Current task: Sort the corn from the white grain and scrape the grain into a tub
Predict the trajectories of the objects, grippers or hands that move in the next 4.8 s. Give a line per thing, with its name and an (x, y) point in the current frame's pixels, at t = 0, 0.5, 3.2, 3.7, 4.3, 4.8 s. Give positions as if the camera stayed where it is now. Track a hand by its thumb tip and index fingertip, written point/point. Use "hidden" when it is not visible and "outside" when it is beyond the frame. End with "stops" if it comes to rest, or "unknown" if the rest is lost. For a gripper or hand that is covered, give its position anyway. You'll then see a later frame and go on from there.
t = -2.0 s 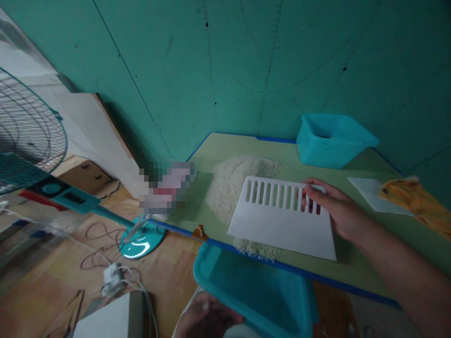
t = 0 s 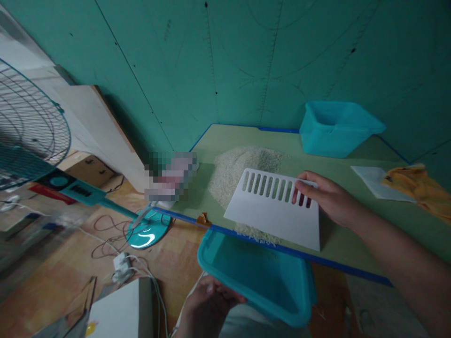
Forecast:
right hand: (291, 181)/(297, 191) (289, 185)/(293, 196) (298, 181)/(300, 194) (292, 187)/(295, 200) (295, 182)/(299, 195) (298, 182)/(301, 194)

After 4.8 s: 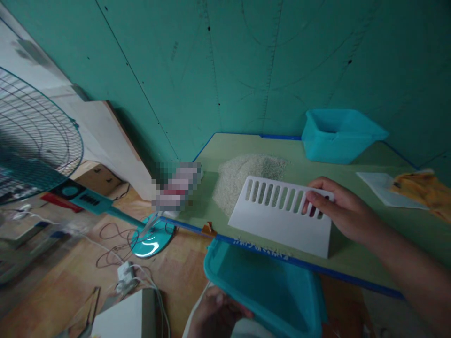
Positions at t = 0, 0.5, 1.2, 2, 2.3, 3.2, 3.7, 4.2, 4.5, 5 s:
white slotted plastic scraper: (283, 214) (284, 218) (281, 217) (277, 217) (275, 222) (273, 229) (288, 198) (282, 211) (280, 215) (275, 222)
right hand: (303, 192)/(306, 203) (302, 194)/(305, 205) (297, 189)/(303, 197) (290, 192)/(295, 202) (288, 195)/(295, 205) (284, 200)/(290, 209) (309, 177)/(314, 184) (300, 186)/(304, 193) (295, 189)/(300, 196) (290, 194)/(295, 204)

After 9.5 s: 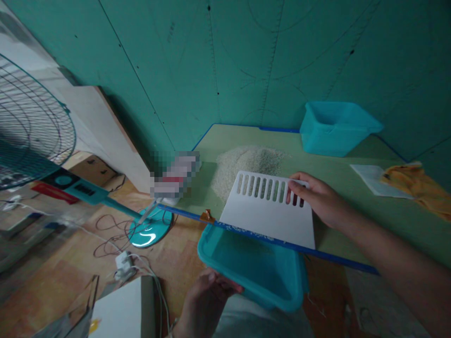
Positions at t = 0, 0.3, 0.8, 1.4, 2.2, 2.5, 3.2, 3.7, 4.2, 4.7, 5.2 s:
white slotted plastic scraper: (268, 208) (268, 210) (271, 192) (274, 193) (270, 205) (269, 207) (268, 205) (268, 204) (268, 208) (269, 204) (269, 200)
right hand: (286, 181)/(289, 190) (283, 183)/(287, 192) (295, 172)/(299, 180) (294, 171)/(298, 179) (287, 179)/(290, 187) (286, 180)/(289, 189) (285, 179)/(288, 187) (286, 180)/(289, 188) (285, 181)/(288, 189) (287, 179)/(290, 188) (288, 178)/(290, 186)

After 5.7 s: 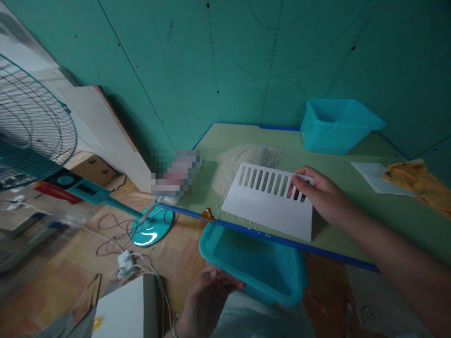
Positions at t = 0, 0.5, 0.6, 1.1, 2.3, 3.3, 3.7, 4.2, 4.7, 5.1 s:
white slotted plastic scraper: (270, 199) (273, 198) (274, 196) (272, 199) (270, 204) (268, 205) (265, 204) (268, 206) (269, 209) (270, 188)
right hand: (289, 175)/(292, 183) (294, 173)/(297, 182) (294, 173)/(297, 181) (292, 174)/(294, 182) (287, 177)/(290, 185) (286, 184)/(289, 189) (281, 192)/(287, 191) (284, 191)/(289, 192) (283, 193)/(287, 195) (289, 176)/(295, 176)

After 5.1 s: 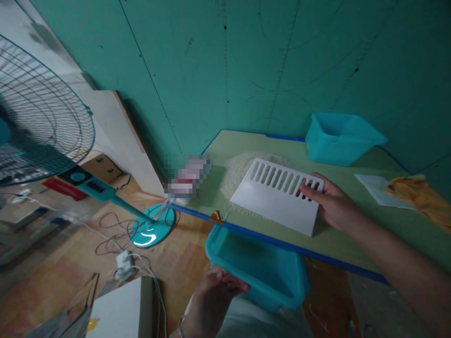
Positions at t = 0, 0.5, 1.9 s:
white slotted plastic scraper: (278, 194) (253, 201) (243, 185)
teal plastic tub: (258, 265) (253, 267) (244, 268)
left hand: (223, 271)/(229, 280) (219, 273)/(226, 283) (213, 277)/(218, 287)
right hand: (297, 184)/(302, 184) (265, 199)/(272, 199) (249, 187)/(259, 180)

